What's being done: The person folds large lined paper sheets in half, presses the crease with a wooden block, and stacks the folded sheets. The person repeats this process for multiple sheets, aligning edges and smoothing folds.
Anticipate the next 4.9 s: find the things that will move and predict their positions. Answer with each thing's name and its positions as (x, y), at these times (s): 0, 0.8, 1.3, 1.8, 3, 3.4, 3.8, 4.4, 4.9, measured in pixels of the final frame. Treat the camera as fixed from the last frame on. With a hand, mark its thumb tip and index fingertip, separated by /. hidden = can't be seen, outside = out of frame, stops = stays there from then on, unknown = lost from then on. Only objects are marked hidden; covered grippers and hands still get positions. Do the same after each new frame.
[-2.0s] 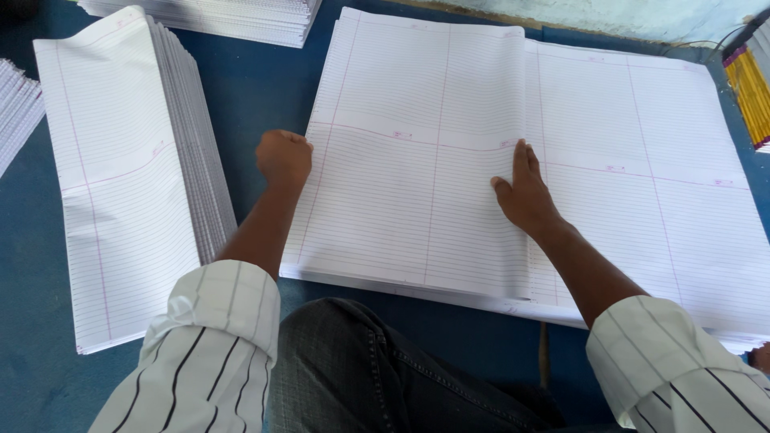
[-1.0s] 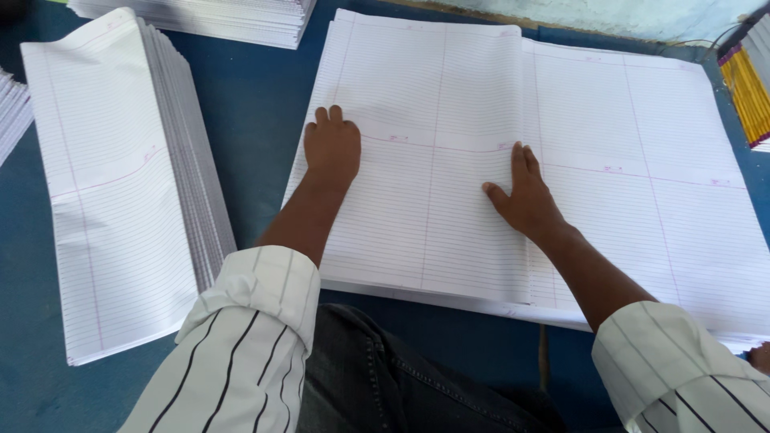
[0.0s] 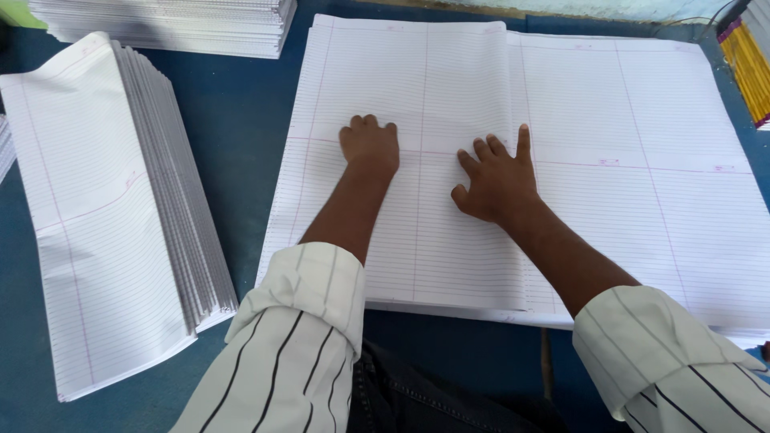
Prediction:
brown wooden block: (766, 351) (766, 351) (766, 351) (766, 351) (766, 351) (766, 351) (766, 351) outside outside
left hand: (387, 156)/(384, 133) (457, 167)/(458, 131) (474, 187)/(464, 152) (466, 183)/(458, 139) (457, 189)/(456, 143) stops
right hand: (460, 190)/(466, 155) (461, 191)/(459, 151) (463, 191)/(461, 157) (539, 173)/(551, 153) outside outside (767, 329)/(765, 313) outside (742, 206)/(741, 193)

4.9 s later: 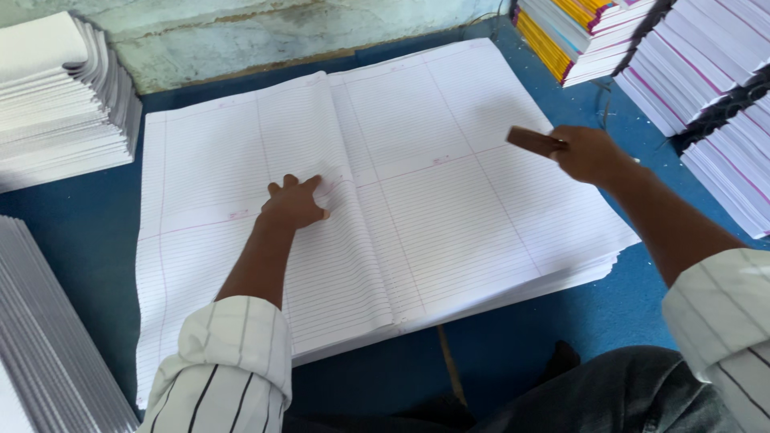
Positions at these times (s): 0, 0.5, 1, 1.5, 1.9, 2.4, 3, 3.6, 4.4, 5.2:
brown wooden block: (541, 144) (412, 160) (340, 198) (350, 204) (347, 193) (347, 190) (343, 169) (334, 145) (324, 113) (323, 88)
right hand: (554, 155)/(551, 145) (435, 169)/(418, 145) (364, 206)/(347, 185) (381, 209)/(357, 192) (377, 198)/(356, 183) (374, 197)/(356, 179) (367, 176)/(355, 155) (363, 157)/(352, 136) (351, 125)/(343, 106) (346, 102)/(343, 82)

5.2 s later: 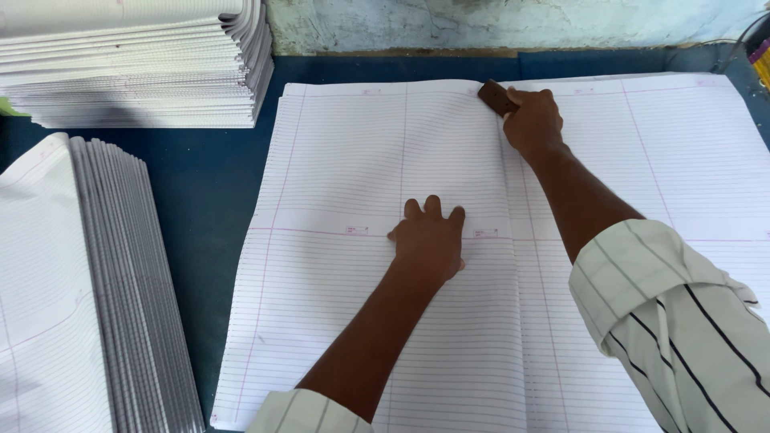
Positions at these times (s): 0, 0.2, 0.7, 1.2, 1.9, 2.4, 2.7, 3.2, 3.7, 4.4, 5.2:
brown wooden block: (504, 103) (505, 95) (501, 104) (500, 131) (503, 175) (509, 205) (509, 227) (508, 258) (511, 289) (516, 324) (517, 359)
left hand: (460, 269)/(456, 209) (460, 268)/(456, 209) (460, 269)/(454, 209) (467, 267)/(441, 218) (465, 264)/(446, 215) (457, 290)/(447, 211) (455, 291)/(446, 212) (458, 292)/(432, 247) (458, 291)/(434, 260) (452, 310)/(429, 238) (456, 313)/(435, 279)
right hand: (508, 117)/(511, 91) (509, 108)/(510, 82) (506, 117)/(508, 91) (507, 144)/(502, 117) (515, 190)/(503, 164) (523, 217)/(506, 190) (527, 239)/(505, 214) (526, 269)/(504, 244) (529, 299)/(502, 275) (537, 333)/(506, 309) (544, 365)/(510, 346)

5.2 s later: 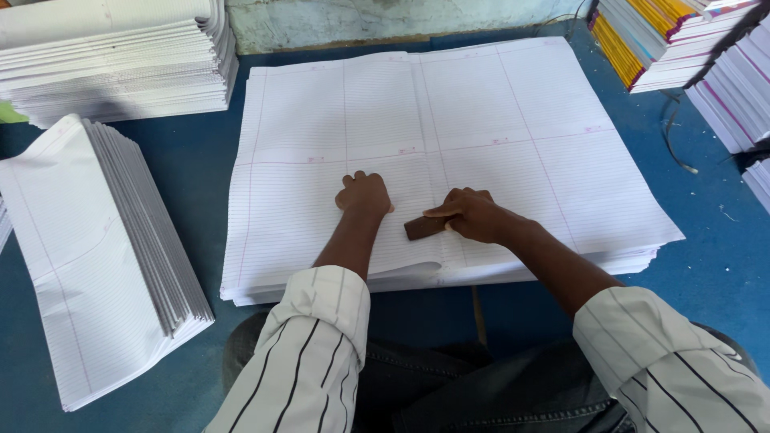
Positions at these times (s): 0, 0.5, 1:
brown wooden block: (431, 225) (438, 241) (443, 251)
right hand: (448, 225)/(426, 218) (454, 239)/(430, 235) (459, 247)/(434, 245)

